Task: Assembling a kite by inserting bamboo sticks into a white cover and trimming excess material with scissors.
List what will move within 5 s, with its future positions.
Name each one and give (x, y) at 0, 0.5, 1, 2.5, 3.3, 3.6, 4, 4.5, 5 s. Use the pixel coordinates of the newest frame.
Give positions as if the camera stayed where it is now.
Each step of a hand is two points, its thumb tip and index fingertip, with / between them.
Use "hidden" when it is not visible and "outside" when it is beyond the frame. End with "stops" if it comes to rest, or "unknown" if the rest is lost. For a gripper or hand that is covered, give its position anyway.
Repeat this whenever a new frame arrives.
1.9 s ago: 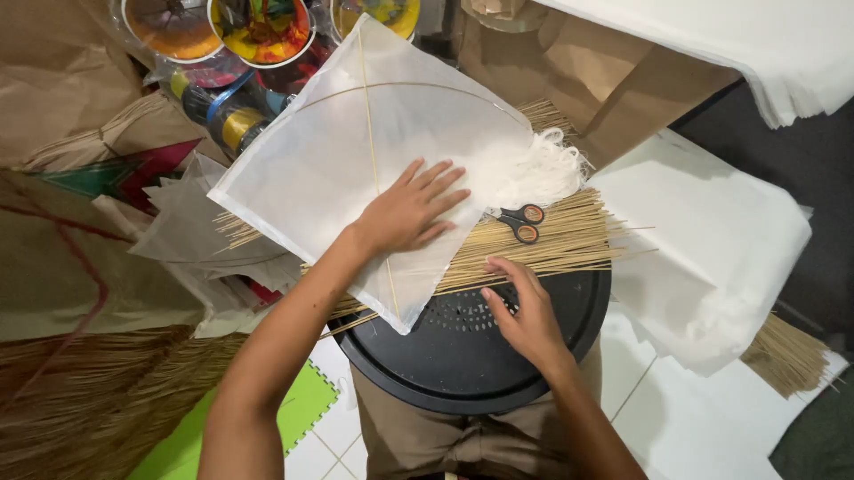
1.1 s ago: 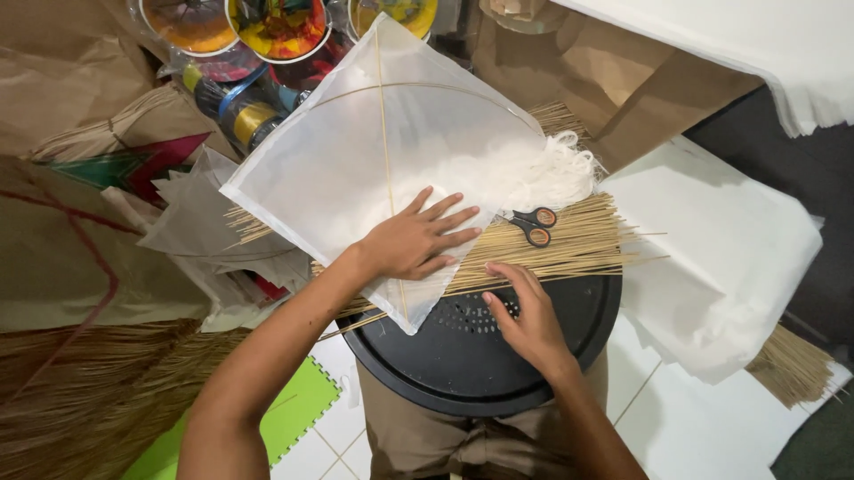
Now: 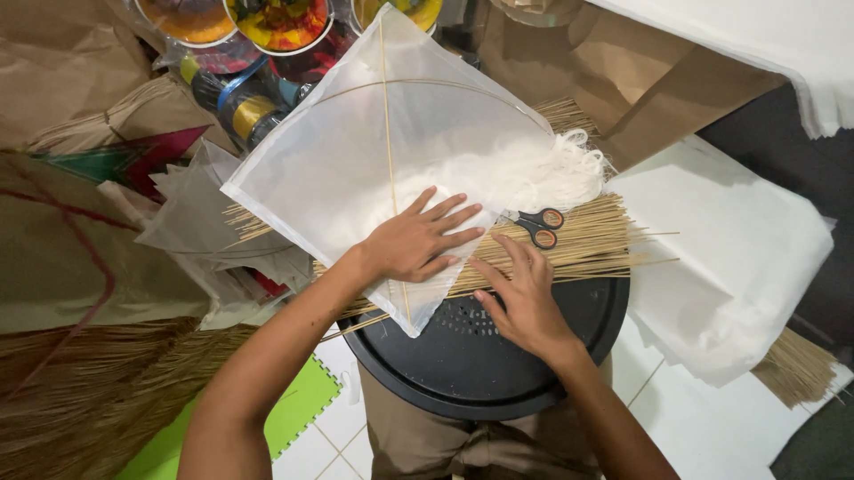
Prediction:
right hand: (476, 289)/(468, 260) (568, 282)/(542, 219) (480, 298)/(475, 259) (466, 299)/(462, 264) (442, 341)/(438, 303) (445, 339)/(442, 308) (468, 284)/(470, 252) (464, 284)/(467, 257) (479, 274)/(479, 245)

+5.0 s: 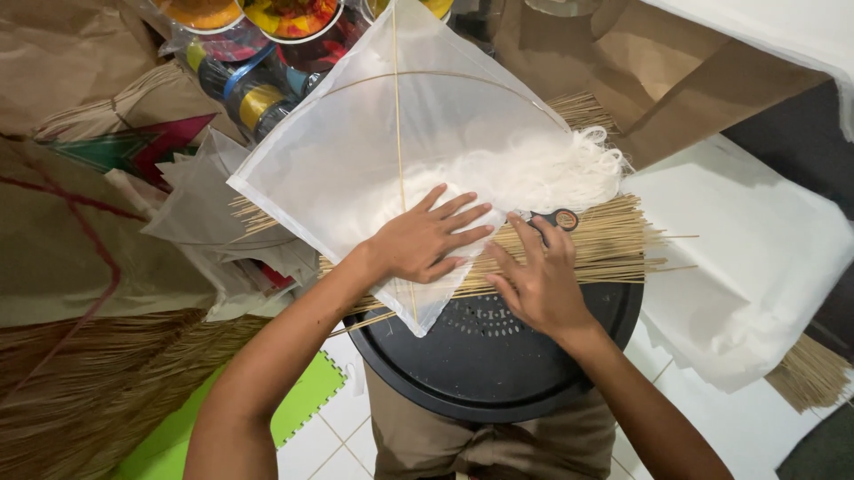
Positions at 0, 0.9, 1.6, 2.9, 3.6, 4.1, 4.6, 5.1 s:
white kite with bamboo frame: (399, 159) (397, 158) (396, 182) (406, 214) (406, 214) (407, 213) (412, 212) (420, 211)
small white glue bottle with red label: hidden hidden hidden (355, 72) (355, 72) (355, 72) (361, 33) (348, 36)
left hand: (458, 259)/(491, 228) (457, 258)/(491, 226) (466, 275)/(487, 236) (469, 303)/(495, 255) (467, 307)/(494, 256) (468, 309)/(494, 258) (473, 309)/(499, 258) (477, 279)/(499, 234)
right hand: (487, 273)/(488, 243) (489, 265)/(489, 246) (460, 62)/(456, 38) (348, 45)/(372, 58) (355, 24)/(380, 53) (345, 15)/(374, 50) (367, 11)/(389, 60) outside/(411, 24)

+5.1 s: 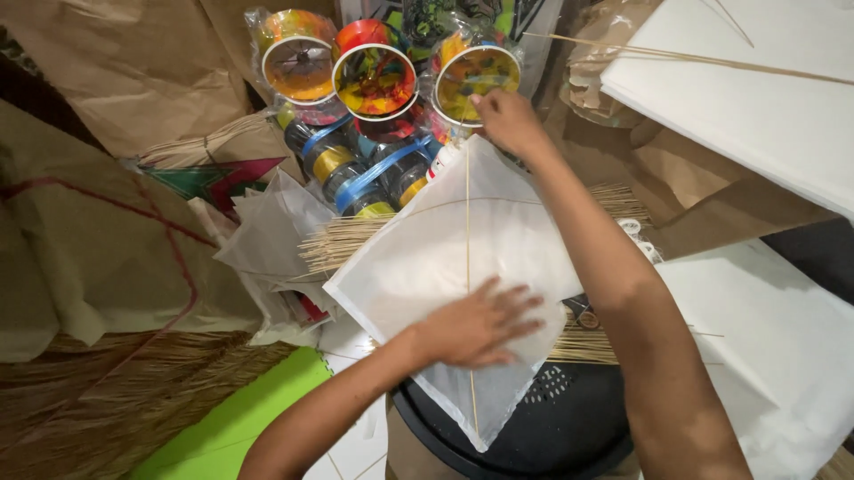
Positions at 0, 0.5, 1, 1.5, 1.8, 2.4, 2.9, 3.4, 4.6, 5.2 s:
white kite with bamboo frame: (467, 280) (467, 278) (427, 283) (417, 286) (419, 291) (446, 293) (476, 313) (481, 304) stops
small white glue bottle with red label: (442, 163) (442, 163) (442, 163) (449, 152) (441, 153) (451, 118) (409, 140) (400, 134) (396, 141) (390, 146)
left hand: (516, 360)/(542, 320) (410, 219)/(411, 208) (346, 243)/(351, 236) (342, 250)/(344, 244) (344, 254)/(344, 249) (381, 240)/(380, 237) (431, 227)/(428, 210) (407, 158)/(386, 123) (407, 167)/(384, 131) (389, 173)/(354, 137)
right hand: (476, 100)/(484, 119) (504, 130)/(505, 130) (464, 146)/(468, 127) (453, 164)/(455, 118) (450, 163)/(444, 113) (467, 131)/(455, 63) (415, 150)/(411, 90) (396, 146)/(399, 94) (413, 143)/(411, 117) (510, 140)/(498, 139)

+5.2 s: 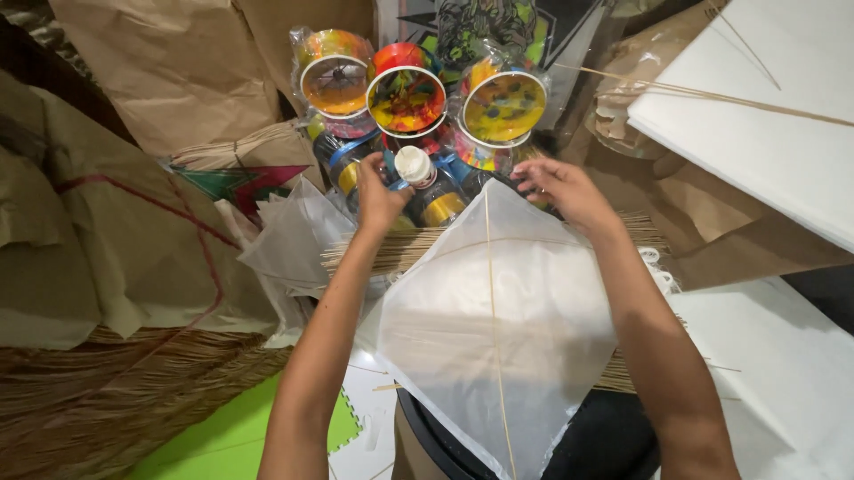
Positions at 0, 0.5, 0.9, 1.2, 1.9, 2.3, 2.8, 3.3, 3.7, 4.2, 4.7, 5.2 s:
left hand: (411, 192)/(380, 156) (413, 196)/(357, 165) (494, 200)/(494, 197) (576, 221)/(567, 224) (608, 251)/(610, 252) (627, 299)/(636, 290) (629, 323)/(631, 301) (629, 326)/(626, 309) (633, 326)/(646, 302) (629, 322)/(642, 294) (633, 311)/(662, 274) (630, 309)/(659, 274)
right hand: (533, 169)/(520, 167) (565, 157)/(535, 170) (652, 185)/(615, 197) (643, 274)/(654, 242) (642, 296)/(661, 267) (683, 288)/(690, 263) (668, 284)/(670, 260) (671, 285)/(675, 262) (680, 285)/(682, 262) (678, 292)/(680, 257) (681, 280)/(699, 244) (687, 288)/(729, 247)

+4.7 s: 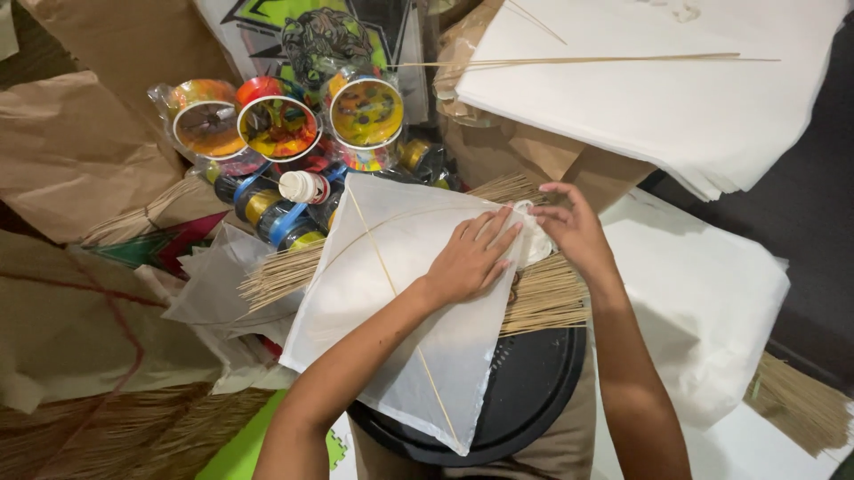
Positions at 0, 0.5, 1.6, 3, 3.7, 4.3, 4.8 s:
white kite with bamboo frame: (404, 308) (404, 313) (401, 319) (401, 321) (397, 327) (397, 333) (404, 337)
left hand: (509, 261)/(520, 222) (507, 261)/(519, 224) (514, 279)/(521, 232) (487, 237)/(494, 226) (480, 228)/(482, 228) (480, 231)/(481, 232) (493, 236)/(491, 237)
right hand: (542, 224)/(545, 189) (540, 228)/(557, 184) (552, 209)/(579, 164) (547, 161)/(546, 154) (561, 202)/(569, 188) (519, 247)/(527, 203) (524, 245)/(535, 199)

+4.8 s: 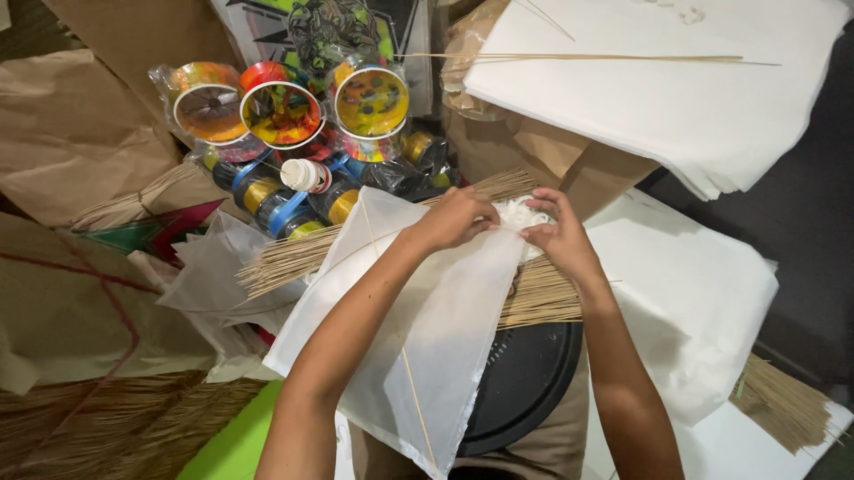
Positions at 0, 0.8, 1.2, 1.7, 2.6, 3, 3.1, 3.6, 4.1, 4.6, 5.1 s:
white kite with bamboo frame: (399, 325) (404, 319) (404, 320) (414, 310) (423, 310) (424, 314) (423, 313) (422, 312) (401, 315) (393, 334) (392, 340)
left hand: (492, 227)/(490, 227) (521, 245)/(521, 235) (523, 247)/(525, 244) (523, 229)/(529, 228) (522, 236)/(526, 225) (523, 236)/(526, 225) (523, 235)/(526, 225) (523, 235)/(527, 225) (502, 233)/(506, 223) (481, 231)/(481, 222) (467, 232)/(467, 224)
right hand: (523, 237)/(536, 191) (533, 240)/(548, 197) (547, 256)/(569, 225) (541, 310)/(543, 287) (518, 308)/(521, 287) (523, 312)/(524, 300) (522, 305)/(525, 288) (516, 303)/(520, 286) (516, 272)/(517, 271) (307, 195)/(295, 181) (326, 190)/(319, 175)

